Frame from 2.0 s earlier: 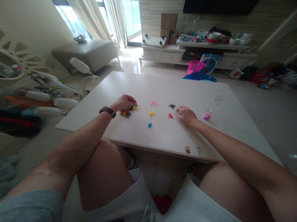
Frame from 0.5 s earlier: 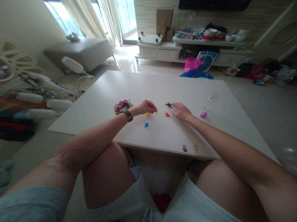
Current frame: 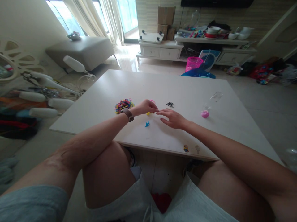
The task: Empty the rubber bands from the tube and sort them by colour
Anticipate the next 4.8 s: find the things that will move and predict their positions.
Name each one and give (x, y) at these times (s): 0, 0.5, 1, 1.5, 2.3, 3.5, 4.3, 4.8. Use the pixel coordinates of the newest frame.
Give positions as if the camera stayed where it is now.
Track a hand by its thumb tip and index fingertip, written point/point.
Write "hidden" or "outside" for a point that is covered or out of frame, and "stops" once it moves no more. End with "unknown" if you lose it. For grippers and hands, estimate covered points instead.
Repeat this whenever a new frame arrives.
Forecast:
red rubber band: (156, 112) (170, 114) hidden hidden hidden hidden hidden hidden
left hand: (159, 112)/(157, 112) (155, 107)/(153, 106) (134, 94)/(133, 94) (131, 106)/(131, 104) (131, 107)/(131, 108) (155, 115)/(155, 113) (152, 112)/(152, 109) (148, 111)/(148, 109)
right hand: (161, 119)/(155, 115) (172, 115)/(170, 116) (169, 118)/(163, 113) (170, 118)/(166, 117) (171, 116)/(166, 114) (162, 123)/(153, 117) (163, 123)/(154, 117) (163, 123)/(155, 120)

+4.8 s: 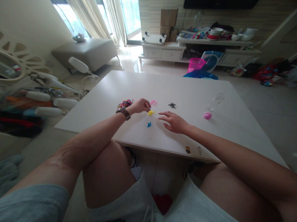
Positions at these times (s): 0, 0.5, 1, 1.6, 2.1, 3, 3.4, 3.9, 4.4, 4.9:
left hand: (150, 111)/(150, 110) (151, 122)/(152, 120) (150, 123)/(152, 122) (152, 116)/(157, 111) (151, 116)/(153, 116) (128, 105)/(128, 104) (128, 106)/(128, 106) (127, 104)/(127, 103) (128, 105)/(128, 104) (127, 107)/(128, 106)
right hand: (165, 124)/(157, 120) (165, 125)/(159, 123) (165, 124)/(160, 124) (165, 125)/(160, 124) stops

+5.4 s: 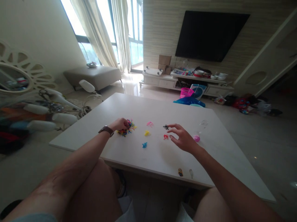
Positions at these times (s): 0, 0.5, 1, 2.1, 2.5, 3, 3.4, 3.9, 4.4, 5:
left hand: (127, 129)/(128, 128) (129, 121)/(127, 122) (130, 120)/(129, 118) (161, 128)/(161, 127) (169, 135)/(168, 136) (169, 135)/(167, 136) stops
right hand: (171, 136)/(167, 134) (180, 134)/(176, 132) (182, 133)/(178, 132) (172, 132)/(169, 131) (169, 135)/(167, 135) (174, 132)/(171, 130) (172, 132)/(173, 130) (168, 126)/(168, 128) (167, 130)/(169, 129) (169, 127)/(171, 126)

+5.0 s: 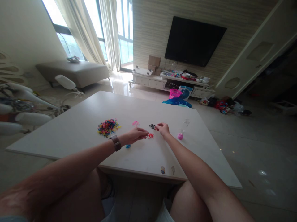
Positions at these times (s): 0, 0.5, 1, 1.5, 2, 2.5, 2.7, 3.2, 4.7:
left hand: (151, 134)/(149, 135) (150, 132)/(148, 134) (145, 128)/(146, 130) (144, 131)/(147, 130) (143, 138)/(148, 134) (146, 132)/(146, 133) (147, 133)/(146, 133) (134, 123)/(133, 122) (132, 127)/(136, 124)
right hand: (155, 126)/(157, 126) (155, 121)/(156, 123) (149, 131)/(150, 130) (149, 131)/(148, 131) (145, 138)/(144, 139) (148, 134)/(147, 134) (148, 135)/(146, 134) (147, 134)/(147, 130) (150, 136)/(148, 136)

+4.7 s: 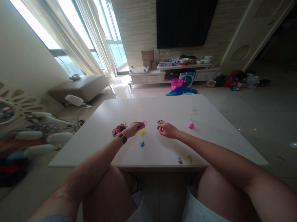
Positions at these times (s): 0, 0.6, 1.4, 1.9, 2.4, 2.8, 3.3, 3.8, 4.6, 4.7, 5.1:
left hand: (142, 126)/(144, 123) (145, 126)/(146, 125) (141, 141)/(143, 141) (143, 141)/(145, 139) (137, 135)/(140, 135) (125, 129)/(125, 128) (121, 133)/(120, 132) (119, 130)/(121, 127) (153, 135)/(151, 132) stops
right hand: (160, 132)/(158, 131) (160, 133)/(159, 133) (161, 134)/(159, 135) (160, 135)/(158, 136) (161, 135)/(159, 136) (161, 135)/(159, 137) (161, 136)/(159, 137) (161, 137)/(159, 138) (155, 134)/(151, 130) (156, 134)/(153, 134) (160, 130)/(159, 130)

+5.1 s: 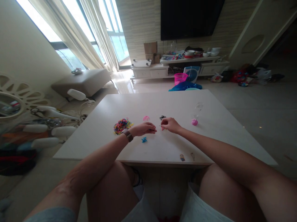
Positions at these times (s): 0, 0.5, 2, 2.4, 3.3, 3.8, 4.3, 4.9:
black rubber band: (161, 126) (165, 119) hidden hidden hidden hidden hidden hidden
right hand: (162, 126)/(162, 126) (166, 118)/(165, 119) (160, 125)/(159, 124) (157, 130)/(154, 129) (158, 128)/(157, 128) (159, 127)/(159, 128) (158, 128)/(157, 129) (158, 129)/(156, 129)

